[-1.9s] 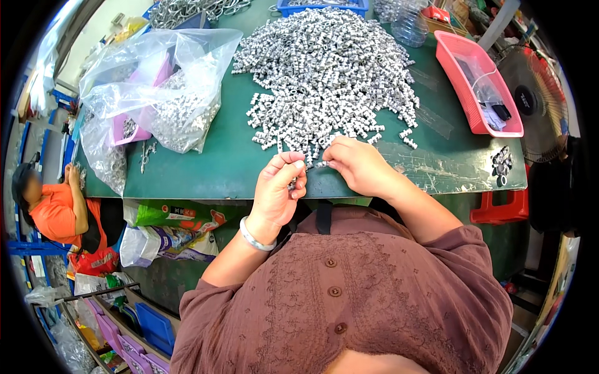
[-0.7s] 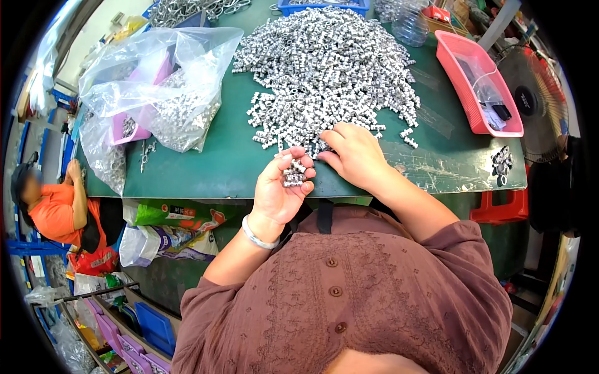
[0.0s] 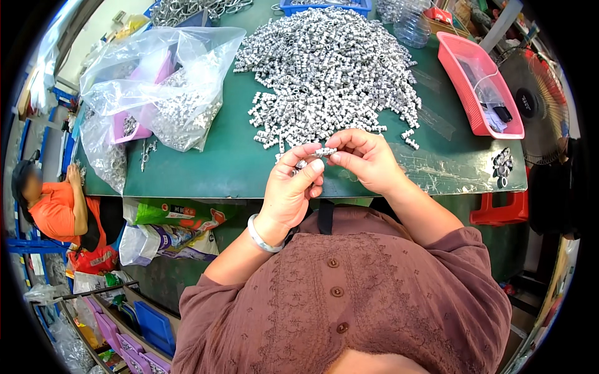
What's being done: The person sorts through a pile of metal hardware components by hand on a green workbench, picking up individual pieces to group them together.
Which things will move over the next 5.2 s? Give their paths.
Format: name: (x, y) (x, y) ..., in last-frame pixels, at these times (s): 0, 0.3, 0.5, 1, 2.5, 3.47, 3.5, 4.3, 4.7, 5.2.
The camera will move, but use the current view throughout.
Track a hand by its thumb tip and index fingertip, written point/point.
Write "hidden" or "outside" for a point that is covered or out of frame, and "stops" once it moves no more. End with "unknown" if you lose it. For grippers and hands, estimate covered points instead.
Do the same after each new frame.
handful of small metal parts: (299, 168) (306, 178) (303, 178) (301, 174) (313, 181) (318, 186) (318, 187) (305, 178) (306, 181) (316, 185)
small silver metal fitting: (325, 151) (314, 157) (306, 157) hidden hidden hidden hidden hidden hidden hidden
small silver metal fitting: hidden hidden hidden hidden hidden (331, 163) (331, 163) (312, 161) hidden hidden
small silver metal fitting: hidden hidden hidden hidden hidden hidden hidden hidden (334, 147) (332, 159)
left hand: (315, 163)/(315, 150) (302, 154)/(310, 151) (297, 152)/(306, 152) (294, 156)/(304, 153) (309, 158)/(318, 163) (319, 163)/(323, 163) (320, 163)/(324, 163) (301, 157)/(309, 158) (305, 160)/(308, 159) (319, 161)/(325, 159)
right hand: (336, 156)/(328, 145) (341, 158)/(336, 146) (347, 159)/(345, 149) (346, 154)/(346, 140) (343, 159)/(340, 150) (342, 163)/(343, 158) (342, 164)/(343, 160) (348, 149)/(347, 141) (347, 151)/(345, 147) (344, 165)/(344, 156)

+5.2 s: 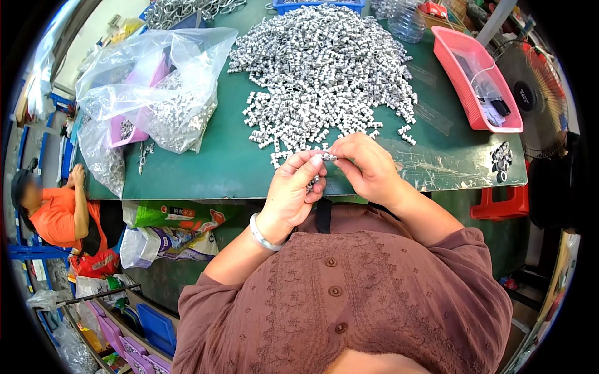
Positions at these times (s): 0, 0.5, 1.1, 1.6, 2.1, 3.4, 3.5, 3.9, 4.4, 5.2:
handful of small metal parts: (312, 182) (309, 182) (308, 182) (313, 182) (296, 174) (306, 177) (308, 174) (312, 180) (320, 183) (314, 179)
small silver metal fitting: hidden (345, 143) (340, 144) (327, 156) hidden hidden hidden hidden hidden hidden
small silver metal fitting: hidden (325, 149) (325, 149) (325, 149) (325, 149) (310, 159) hidden hidden hidden hidden
small silver metal fitting: hidden hidden hidden hidden hidden hidden hidden (347, 141) (336, 157) (320, 160)
left hand: (314, 158)/(321, 156) (311, 158)/(320, 153) (307, 159)/(314, 152) (315, 156)/(323, 150) (288, 152)/(299, 155) (301, 148)/(312, 152) (301, 149)/(312, 153) (314, 156)/(319, 153) (323, 156)/(329, 155) (311, 154)/(322, 153)
right hand: (340, 161)/(338, 153) (358, 143)/(355, 131) (348, 149)/(351, 144) (340, 159)/(339, 155) (328, 164)/(339, 154) (364, 150)/(366, 143) (361, 151)/(365, 144) (355, 148)/(360, 143) (347, 163)/(351, 156) (375, 139)/(376, 131)

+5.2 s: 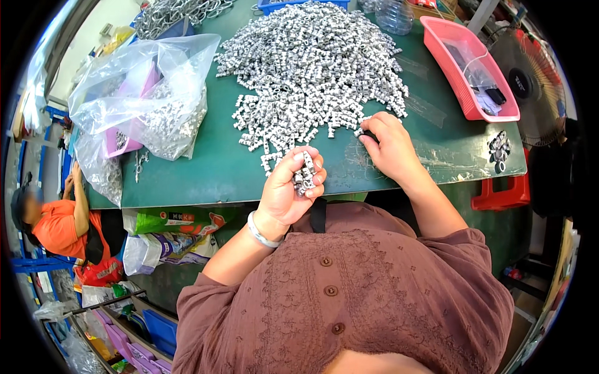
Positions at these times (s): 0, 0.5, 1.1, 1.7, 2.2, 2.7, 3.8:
small silver metal fitting: (359, 132) (321, 159) (321, 157) hidden hidden hidden hidden
small silver metal fitting: hidden (362, 129) (362, 129) (362, 129) (361, 137) (346, 143) hidden
left hand: (299, 155)/(311, 153) (306, 156)/(315, 149) (308, 155)/(317, 147) (305, 158)/(312, 156) (315, 160)/(314, 157) (319, 163)/(319, 152) (289, 146)/(297, 148)
right hand: (366, 136)/(366, 127) (330, 168)/(326, 159) (334, 162)/(330, 153) (373, 128)/(369, 120) (369, 136)/(368, 134) (357, 146)/(353, 141) (374, 127)/(371, 118)

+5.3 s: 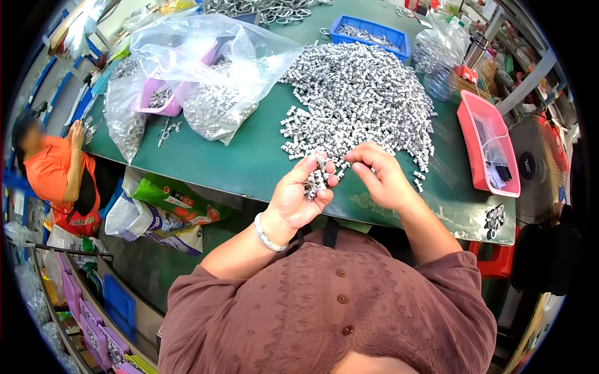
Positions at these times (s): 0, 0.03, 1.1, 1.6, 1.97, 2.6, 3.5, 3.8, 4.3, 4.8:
left hand: (312, 156)/(320, 157) (311, 155)/(319, 157) (227, 38)/(224, 34) (306, 125)/(304, 109) (329, 180)/(325, 138) (340, 168)/(332, 129) (345, 176)/(340, 145) (347, 179)/(341, 150) (348, 180)/(344, 151) (341, 180)/(343, 154)
right hand: (357, 166)/(350, 160) (357, 165)/(350, 160) (339, 180)/(328, 159) (347, 172)/(336, 162) (351, 170)/(346, 159) (364, 154)/(356, 142) (368, 154)/(364, 149) (368, 155)/(362, 145) (369, 154)/(365, 146) (369, 151)/(367, 145)

